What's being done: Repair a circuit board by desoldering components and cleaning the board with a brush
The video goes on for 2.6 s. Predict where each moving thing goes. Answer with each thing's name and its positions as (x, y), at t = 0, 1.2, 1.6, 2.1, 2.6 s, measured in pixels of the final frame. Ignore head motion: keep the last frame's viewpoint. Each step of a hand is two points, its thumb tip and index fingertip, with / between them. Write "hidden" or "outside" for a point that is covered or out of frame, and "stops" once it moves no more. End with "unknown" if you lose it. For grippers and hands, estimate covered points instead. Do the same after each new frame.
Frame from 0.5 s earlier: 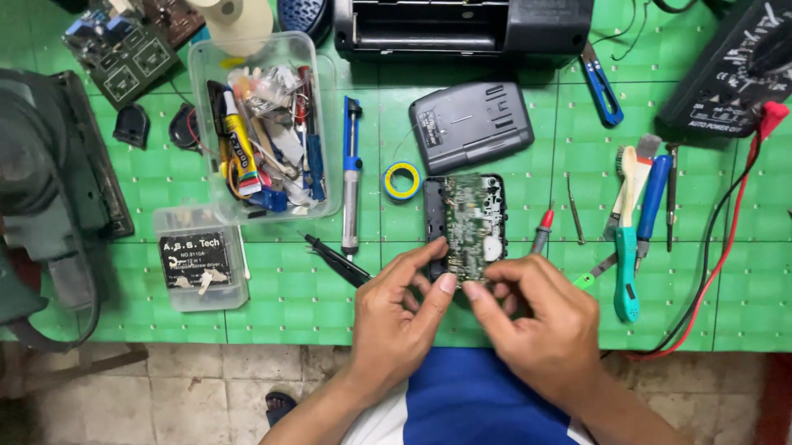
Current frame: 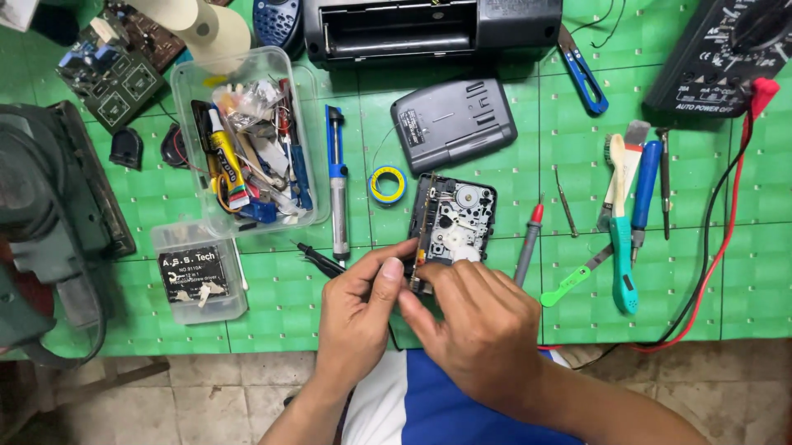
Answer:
green circuit board: (426, 230) (444, 228) (444, 226) (431, 216) (433, 226)
black cassette player body with white gears: (453, 232) (453, 237) (448, 234) (460, 243) (473, 253)
left hand: (397, 264)/(415, 245) (397, 273)/(406, 248) (400, 269)/(404, 246) (419, 270)/(398, 242) (430, 280)/(403, 240)
right hand: (402, 284)/(423, 278) (511, 208)/(509, 190) (493, 214)/(495, 209) (511, 209)/(503, 200) (523, 217)/(517, 203)

